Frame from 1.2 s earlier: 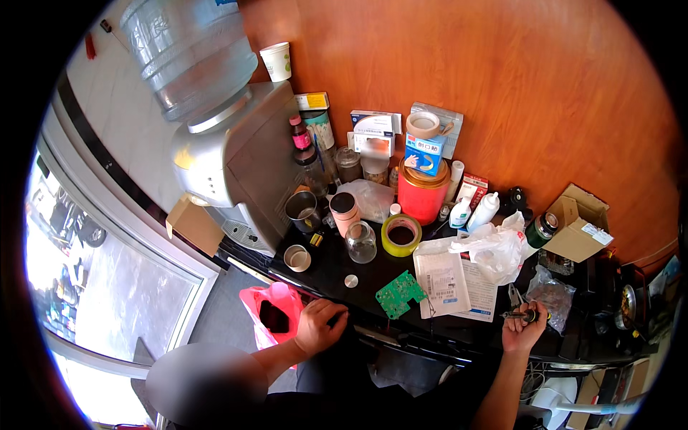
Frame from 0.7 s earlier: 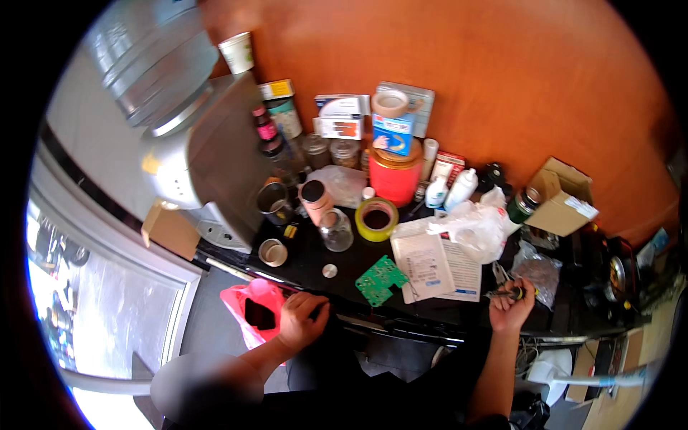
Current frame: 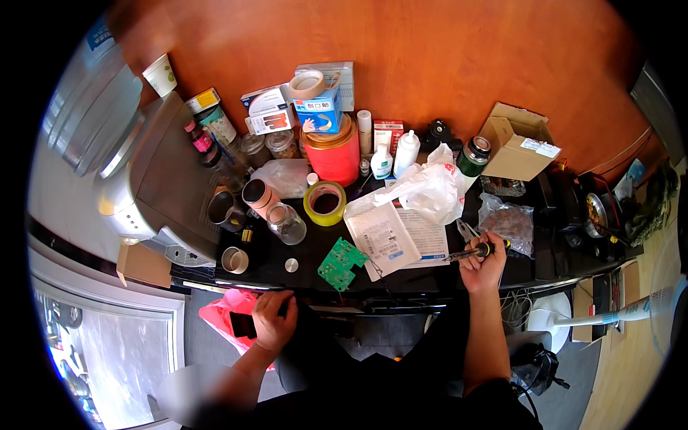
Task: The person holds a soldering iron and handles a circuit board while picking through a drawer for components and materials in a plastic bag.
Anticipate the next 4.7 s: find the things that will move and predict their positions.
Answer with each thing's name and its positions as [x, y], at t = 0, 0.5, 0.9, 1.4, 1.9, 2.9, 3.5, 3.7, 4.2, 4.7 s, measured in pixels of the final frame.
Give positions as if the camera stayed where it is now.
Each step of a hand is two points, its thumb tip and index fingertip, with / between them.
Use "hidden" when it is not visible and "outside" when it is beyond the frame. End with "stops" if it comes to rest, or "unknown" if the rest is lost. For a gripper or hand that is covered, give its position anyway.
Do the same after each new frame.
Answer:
green circuit board: [341, 263] [341, 263] [341, 263] [342, 263] [342, 262] [337, 274] [338, 275] stops
black and yellow soldering iron: [476, 252] [475, 251] [476, 250] [476, 248] [475, 249] [475, 249] [474, 249] [474, 248] [476, 249] [527, 324]
left hand: [291, 299]/[290, 295] [292, 298]/[290, 295] [295, 297]/[292, 290] [345, 267]/[318, 238] [347, 260]/[335, 241] [341, 268]/[334, 254] stops
right hand: [492, 232]/[486, 245] [492, 232]/[486, 245] [491, 232]/[486, 244] [491, 233]/[486, 245] [491, 232]/[485, 246] [492, 232]/[487, 245] [492, 231]/[484, 246] [493, 230]/[485, 246] [497, 232]/[488, 244] [553, 323]/[536, 322]

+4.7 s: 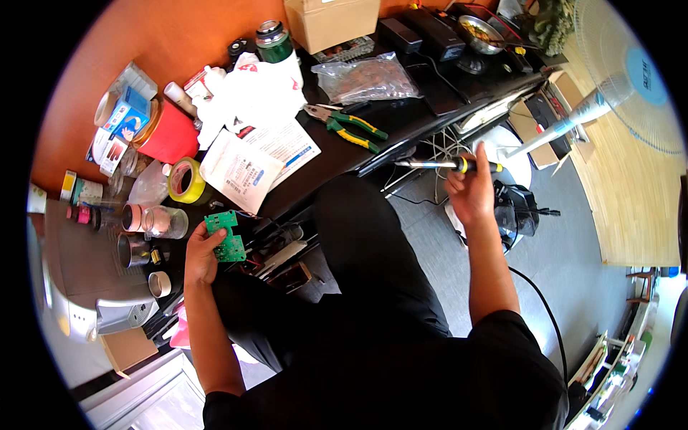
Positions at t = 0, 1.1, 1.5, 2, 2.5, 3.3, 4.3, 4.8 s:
green circuit board: [226, 236] [225, 238] [230, 242] [230, 244] [225, 249] [219, 246] [226, 246] [209, 260]
black and yellow soldering iron: [454, 164] [429, 270] [427, 269] [425, 269] [424, 268] [421, 267] hidden hidden
left hand: [225, 229]/[222, 219] [224, 232]/[223, 220] [232, 237]/[225, 223] [228, 238]/[222, 228] [218, 243]/[217, 236] [205, 240]/[202, 231] [225, 240]/[221, 231] [208, 248]/[207, 236]
right hand: [486, 148]/[464, 157] [421, 269]/[430, 267] [425, 268]/[435, 266] [427, 271]/[428, 268] [411, 267]/[425, 268] [409, 268]/[425, 265] [411, 222]/[413, 229] [225, 208]/[215, 186]

